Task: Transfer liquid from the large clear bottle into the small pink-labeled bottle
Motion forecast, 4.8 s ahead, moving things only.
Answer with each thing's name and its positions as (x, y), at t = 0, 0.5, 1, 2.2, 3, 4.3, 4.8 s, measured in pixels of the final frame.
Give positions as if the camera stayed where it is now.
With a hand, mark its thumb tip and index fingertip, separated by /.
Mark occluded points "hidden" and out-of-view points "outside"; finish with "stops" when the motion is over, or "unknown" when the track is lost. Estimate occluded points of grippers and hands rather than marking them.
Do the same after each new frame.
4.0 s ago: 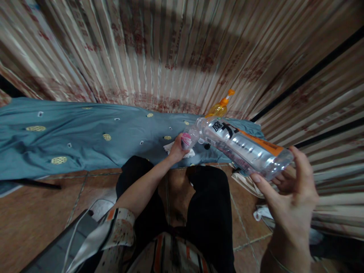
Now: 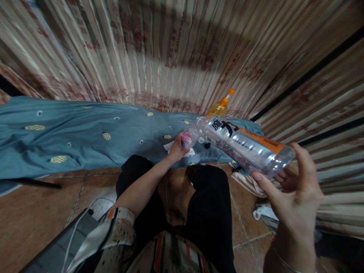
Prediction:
right hand: (242, 173)/(285, 143) (243, 172)/(285, 142) (242, 173)/(284, 142) (245, 172)/(285, 141) (246, 169)/(284, 140) (247, 170)/(288, 137) (248, 169)/(292, 136)

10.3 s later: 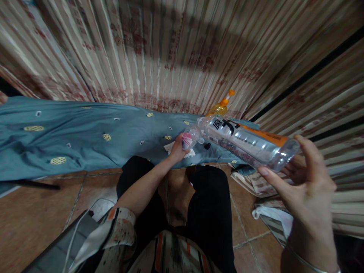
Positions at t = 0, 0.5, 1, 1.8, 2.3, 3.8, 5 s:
right hand: (248, 169)/(287, 136) (248, 169)/(287, 136) (249, 169)/(287, 135) (250, 169)/(288, 136) (250, 169)/(288, 136) (245, 172)/(290, 142) (251, 168)/(293, 139)

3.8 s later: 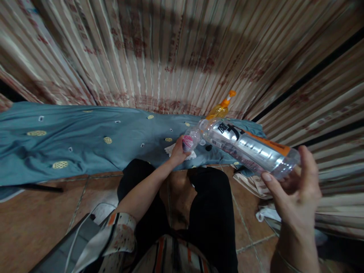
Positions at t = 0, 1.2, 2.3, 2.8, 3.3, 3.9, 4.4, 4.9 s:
large clear bottle with silver and orange label: (252, 150) (254, 147) (256, 145) (256, 143) stops
right hand: (248, 176)/(294, 145) (254, 172)/(298, 142) (256, 172)/(304, 137) (256, 170)/(306, 134) (256, 169)/(305, 132) (257, 169)/(306, 133) (258, 169)/(303, 134) (256, 168)/(303, 130)

